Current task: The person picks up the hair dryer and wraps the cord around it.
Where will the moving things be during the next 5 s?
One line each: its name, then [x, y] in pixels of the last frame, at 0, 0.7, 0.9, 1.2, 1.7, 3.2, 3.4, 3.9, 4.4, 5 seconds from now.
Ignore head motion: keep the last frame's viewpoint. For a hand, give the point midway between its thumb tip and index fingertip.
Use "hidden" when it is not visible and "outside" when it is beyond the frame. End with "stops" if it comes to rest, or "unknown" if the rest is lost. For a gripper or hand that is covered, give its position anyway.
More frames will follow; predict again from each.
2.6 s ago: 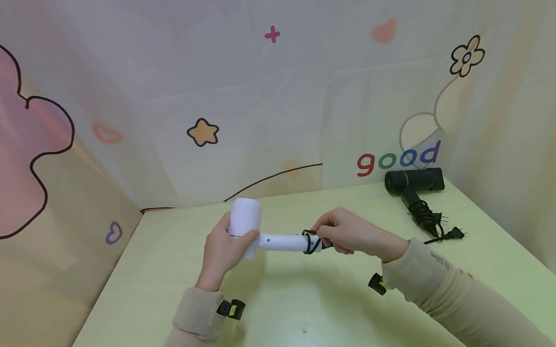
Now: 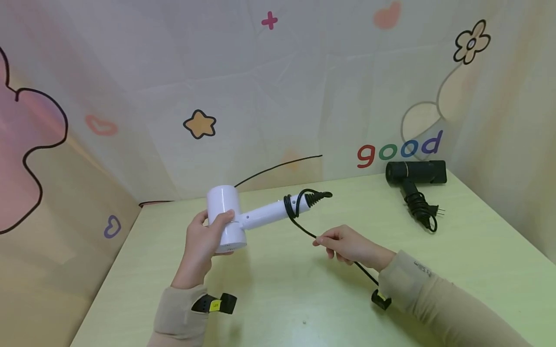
white hair dryer with black cord: [248, 220] [257, 235] [258, 239] [261, 245] [265, 251] [256, 227] [254, 224] [252, 216] stops
left hand: [230, 207] [244, 215] [246, 217] [249, 220] [254, 223] [240, 209] [237, 206] [230, 204] stops
right hand: [316, 240] [328, 229] [325, 224] [325, 217] [323, 207] [313, 221] [313, 225] [307, 237] stops

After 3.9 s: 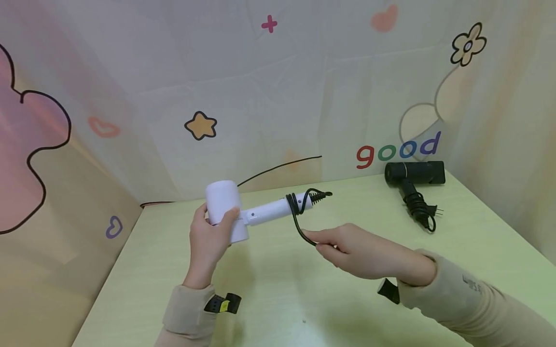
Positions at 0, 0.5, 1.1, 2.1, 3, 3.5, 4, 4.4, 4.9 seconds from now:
white hair dryer with black cord: [252, 216] [248, 214] [248, 215] [255, 236] [262, 254] [260, 244] [256, 230] [248, 224] [241, 217]
left hand: [230, 204] [228, 204] [230, 206] [242, 217] [251, 223] [245, 215] [238, 208] [229, 205] [223, 204]
right hand: [307, 235] [305, 236] [304, 233] [315, 225] [311, 225] [309, 227] [312, 228] [314, 232] [314, 250]

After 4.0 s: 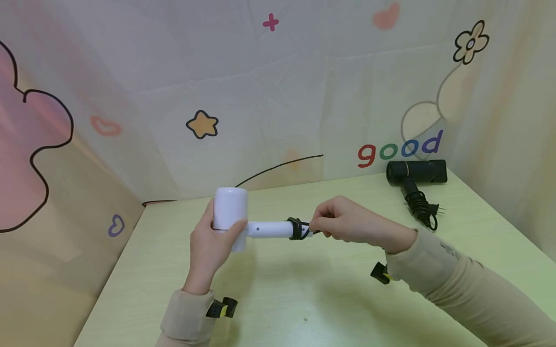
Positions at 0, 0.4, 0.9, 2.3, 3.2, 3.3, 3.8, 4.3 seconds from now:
white hair dryer with black cord: [257, 228] [249, 222] [243, 216] [246, 214] [260, 231] [262, 235] [269, 253] [270, 258]
left hand: [239, 207] [230, 204] [224, 202] [225, 202] [242, 210] [245, 212] [258, 222] [260, 226]
right hand: [313, 227] [315, 231] [315, 249] [311, 257] [318, 241] [321, 240] [322, 236] [321, 224]

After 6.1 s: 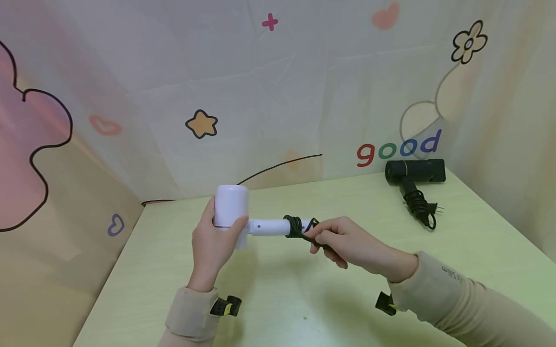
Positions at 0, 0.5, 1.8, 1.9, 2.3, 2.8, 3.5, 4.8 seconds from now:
white hair dryer with black cord: [258, 227] [253, 219] [262, 233] [264, 237] [269, 256] [277, 267] [282, 256] [309, 225]
left hand: [238, 204] [233, 201] [245, 211] [249, 214] [261, 227] [275, 234] [280, 222] [277, 205]
right hand: [312, 235] [302, 251] [297, 245] [299, 247] [304, 256] [312, 268] [313, 251] [319, 237]

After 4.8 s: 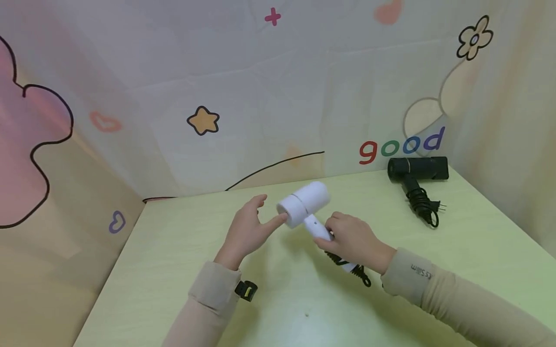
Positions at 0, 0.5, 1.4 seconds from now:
white hair dryer with black cord: [312, 223] [351, 199] [362, 186]
left hand: [279, 203] [256, 232] [252, 243]
right hand: [322, 235] [354, 210] [362, 195]

